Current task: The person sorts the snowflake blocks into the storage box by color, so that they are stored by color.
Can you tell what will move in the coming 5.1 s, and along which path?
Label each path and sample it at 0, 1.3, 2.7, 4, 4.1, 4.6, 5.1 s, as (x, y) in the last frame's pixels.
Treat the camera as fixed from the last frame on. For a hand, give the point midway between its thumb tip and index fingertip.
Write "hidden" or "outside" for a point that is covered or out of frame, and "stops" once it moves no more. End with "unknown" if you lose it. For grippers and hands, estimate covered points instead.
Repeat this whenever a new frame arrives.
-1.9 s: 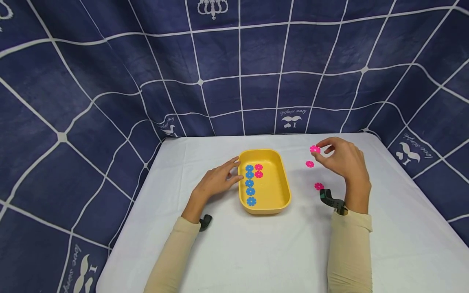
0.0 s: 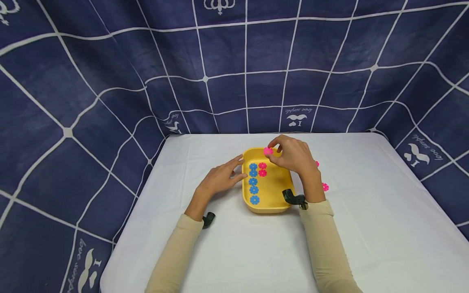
pink snowflake block: (268, 151) (262, 160) (260, 179) stops
right hand: (266, 152) (261, 162) (258, 181) (258, 184) (257, 183) (256, 170) (257, 160)

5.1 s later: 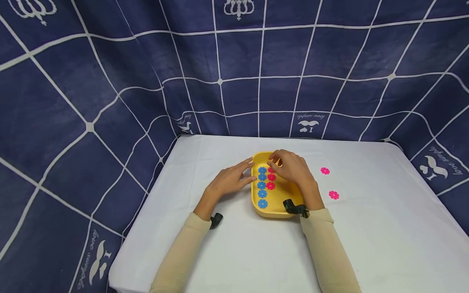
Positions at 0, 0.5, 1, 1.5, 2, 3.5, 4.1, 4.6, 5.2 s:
right hand: (268, 163) (270, 153) (279, 149) (292, 147) (310, 145) (334, 153) (327, 168) stops

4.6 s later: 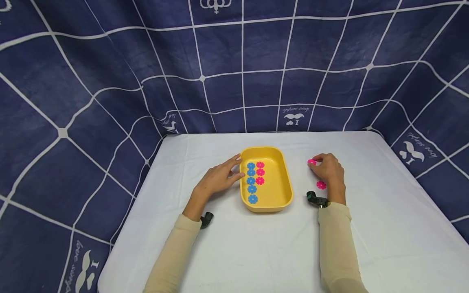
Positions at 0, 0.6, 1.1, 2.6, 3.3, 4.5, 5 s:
pink snowflake block: (311, 161) (311, 162) (311, 159) (322, 141) (308, 142) (265, 152) (265, 154)
right hand: (312, 163) (312, 164) (312, 161) (323, 142) (308, 143) (263, 154) (262, 156)

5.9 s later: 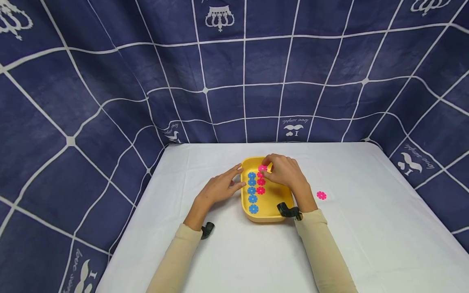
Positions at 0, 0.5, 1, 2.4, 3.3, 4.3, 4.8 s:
pink snowflake block: (262, 168) (260, 176) (255, 184) (260, 197) stops
right hand: (260, 172) (258, 178) (252, 188) (258, 201) (255, 193) (256, 179) (278, 176)

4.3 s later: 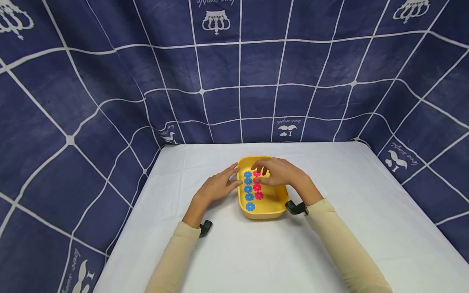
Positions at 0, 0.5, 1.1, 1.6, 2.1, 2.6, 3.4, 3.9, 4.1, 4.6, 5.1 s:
pink snowflake block: (315, 191) (315, 191) (315, 191) (315, 191) (315, 191) (316, 191) (313, 192) (313, 185) (313, 179) (317, 170) (295, 173)
right hand: (252, 177) (274, 173) (306, 173) (316, 178) (318, 191) (318, 195) (316, 196) (316, 188) (317, 182) (320, 173) (297, 176)

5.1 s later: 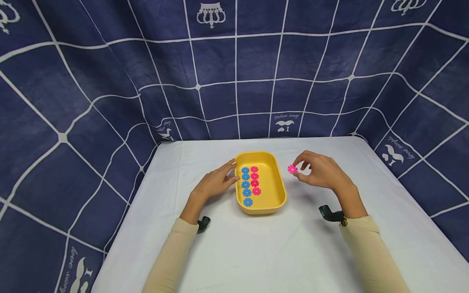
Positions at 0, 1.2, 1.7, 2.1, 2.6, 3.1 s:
pink snowflake block: (292, 169) (252, 180) (251, 183) (255, 191) (256, 201) (256, 202)
right hand: (294, 172) (252, 182) (252, 184) (254, 191) (257, 202) (256, 203)

